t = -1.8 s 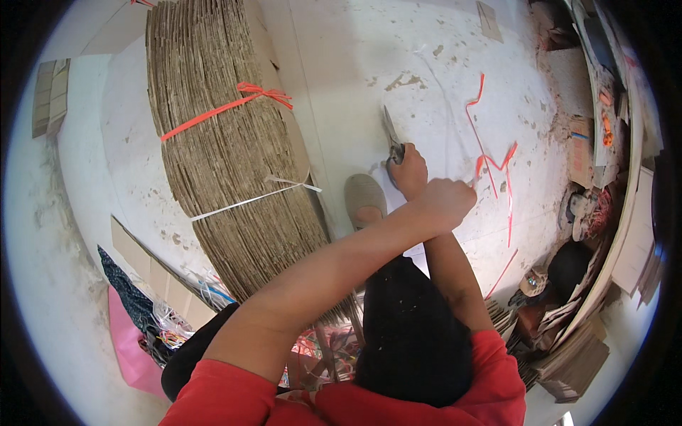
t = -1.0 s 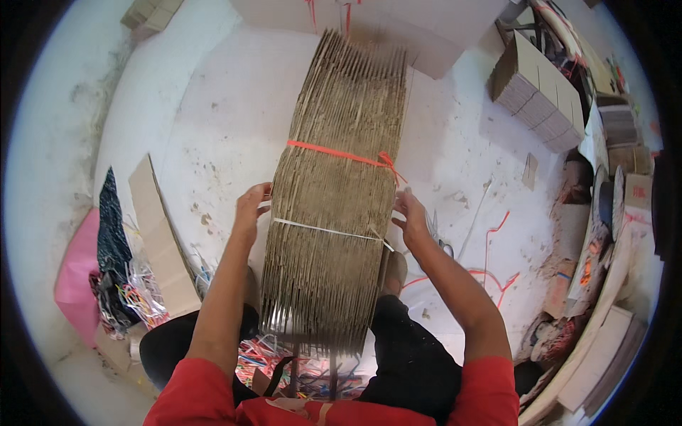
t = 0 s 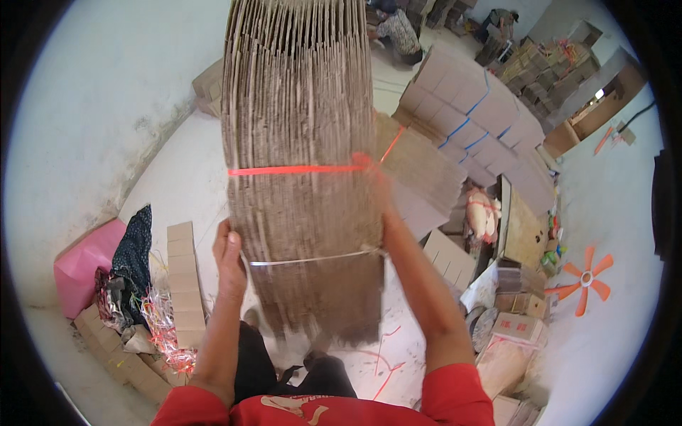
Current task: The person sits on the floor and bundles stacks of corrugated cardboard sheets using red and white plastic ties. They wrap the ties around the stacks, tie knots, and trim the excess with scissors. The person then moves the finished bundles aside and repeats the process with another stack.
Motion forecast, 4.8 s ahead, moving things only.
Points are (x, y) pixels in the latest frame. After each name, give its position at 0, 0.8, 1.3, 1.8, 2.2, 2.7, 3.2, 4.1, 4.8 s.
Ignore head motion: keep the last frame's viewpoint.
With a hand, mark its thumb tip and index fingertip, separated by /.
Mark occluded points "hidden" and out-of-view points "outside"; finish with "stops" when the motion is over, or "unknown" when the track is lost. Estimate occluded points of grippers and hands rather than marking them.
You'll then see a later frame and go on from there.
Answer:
tied bundle of cardboard sheets: (304, 176) (378, 98) (381, 103) (380, 110) (378, 93) (327, 148) stops
long creased cardboard sheet: (184, 282) (184, 282) (184, 282) (184, 282) (184, 282) (184, 282) (184, 282) (184, 282) (193, 299)
left hand: (232, 233)/(240, 217) (403, 155)/(379, 149) (415, 154)/(393, 152) (403, 162)/(392, 159) (300, 105)/(287, 110) unknown
right hand: (361, 167)/(349, 162) (424, 96)/(422, 105) (404, 89)/(403, 100) (404, 92)/(405, 97) (381, 92)/(383, 72) (385, 93)/(385, 72) (264, 222)/(250, 212) (216, 281)/(219, 273) (202, 291)/(210, 288)

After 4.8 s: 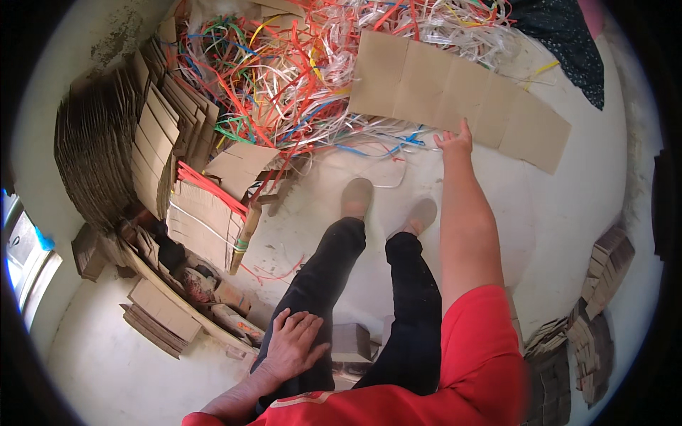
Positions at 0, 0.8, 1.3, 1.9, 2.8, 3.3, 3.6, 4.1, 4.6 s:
long creased cardboard sheet: (458, 96) (513, 326) outside outside (99, 308) (145, 231) (130, 206) (80, 168) (77, 148)
left hand: (326, 346)/(319, 321) (190, 280)/(271, 235) outside unknown
right hand: (462, 116)/(458, 124) (509, 373)/(504, 375) outside outside (121, 359)/(122, 350) (145, 258)/(151, 259) (124, 244)/(129, 245) (72, 208)/(76, 212) (76, 195)/(80, 193)

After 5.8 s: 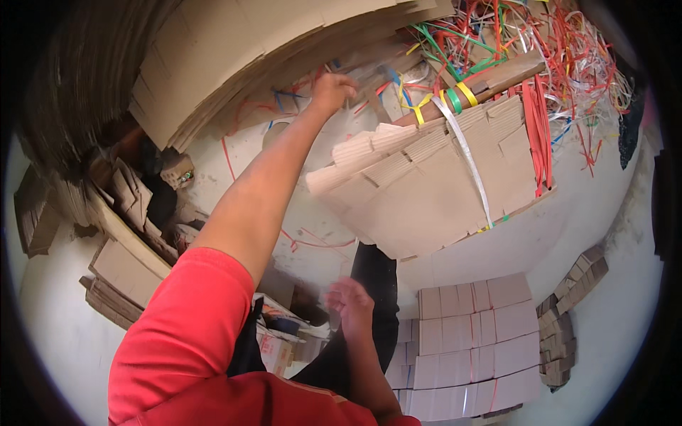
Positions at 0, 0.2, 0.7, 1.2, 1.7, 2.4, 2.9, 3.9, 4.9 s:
white plastic tie: (350, 98) (296, 100) (313, 291) (368, 170) hidden hidden hidden hidden hidden
long red plastic tie: hidden hidden hidden hidden hidden (552, 61) hidden (509, 333) (469, 199)
left hand: (354, 96)/(355, 85) (289, 96)/(298, 80) (251, 316)/(277, 307) (245, 175)/(245, 176) (489, 158)/(520, 103) (475, 159)/(493, 114) (471, 154)/(486, 106) unknown
right hand: (345, 289)/(341, 280) (339, 289)/(336, 281) (287, 294)/(264, 273) (517, 309)/(499, 286) (564, 148)/(556, 135) (545, 73)/(542, 61) unknown

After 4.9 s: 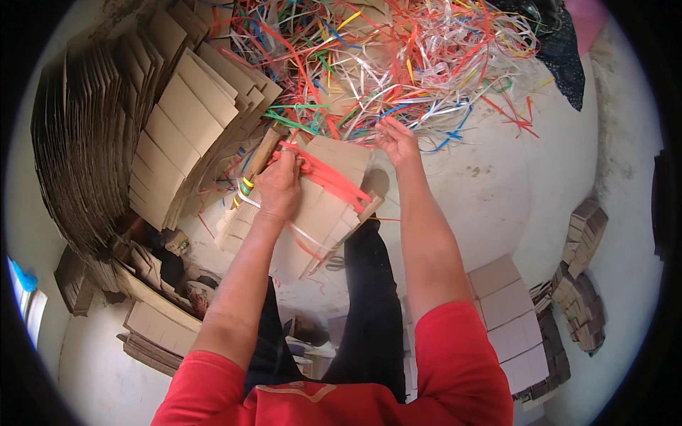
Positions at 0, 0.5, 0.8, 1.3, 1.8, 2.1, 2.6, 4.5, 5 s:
long red plastic tie: (295, 229) (295, 233) (294, 234) (294, 232) (294, 229) (293, 230) (295, 235) (220, 419) outside
short red plastic tie: (382, 126) (425, 133) (507, 111) (448, 97) hidden hidden hidden hidden hidden
long red plastic tie: hidden hidden hidden hidden (484, 61) (475, 59) (500, 114) hidden outside
left hand: (300, 159)/(293, 162) (299, 159)/(291, 163) (298, 159)/(292, 160) (294, 162)/(290, 161) (294, 166)/(290, 162) (295, 167)/(292, 161) (295, 162)/(291, 160) (198, 424)/(213, 418) outside
right hand: (388, 126)/(387, 117) (453, 142)/(451, 123) (517, 142)/(512, 116) (447, 96)/(444, 91) (483, 74)/(485, 65) (472, 64)/(473, 55) (526, 128)/(526, 121) unknown

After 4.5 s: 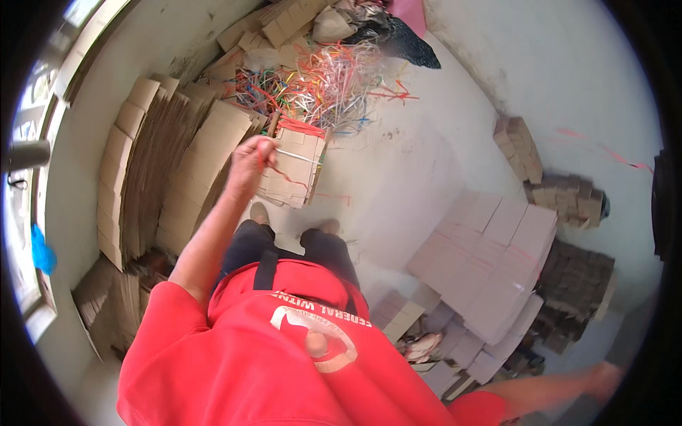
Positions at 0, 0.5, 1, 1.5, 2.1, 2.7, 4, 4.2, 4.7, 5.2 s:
long red plastic tie: (281, 173) (389, 212) (379, 239) (389, 240) (424, 244) (358, 236) (347, 192) (361, 197) (373, 210) (368, 211)
long red plastic tie: hidden (454, 205) (436, 229) (442, 233) (459, 251) (410, 238) (378, 203) (388, 208) (392, 217) (392, 217)
left hand: (273, 145)/(280, 151) (422, 202)/(425, 208) (423, 215)/(420, 221) (452, 214)/(445, 219) (483, 177)/(480, 188) (460, 142)/(455, 147) (415, 134)/(412, 136) (418, 148)/(416, 149) (381, 156)/(388, 142) (384, 148)/(393, 136)

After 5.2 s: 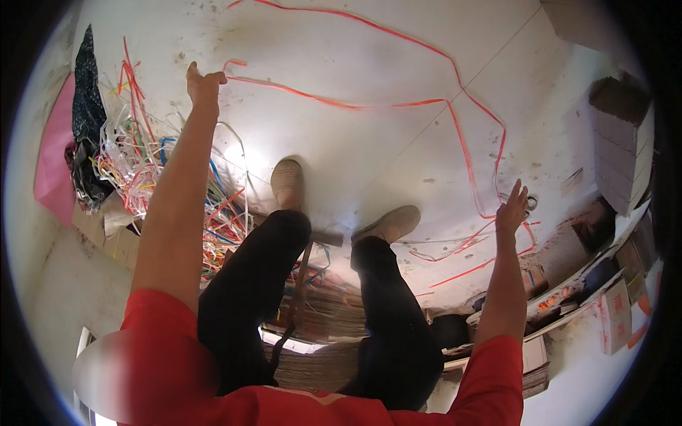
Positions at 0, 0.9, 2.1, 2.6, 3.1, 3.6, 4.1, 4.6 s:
left hand: (223, 77)/(195, 62) (278, 209)/(280, 173) (408, 400)/(389, 394) (335, 392)/(319, 402) (325, 382)/(305, 386) (324, 381)/(303, 386) unknown
right hand: (508, 200)/(519, 180) (439, 222)/(451, 205) (467, 264)/(478, 237) (324, 370)/(328, 358) (308, 368)/(313, 355) (307, 351)/(317, 339) (305, 348)/(313, 336) (301, 344)/(307, 339)

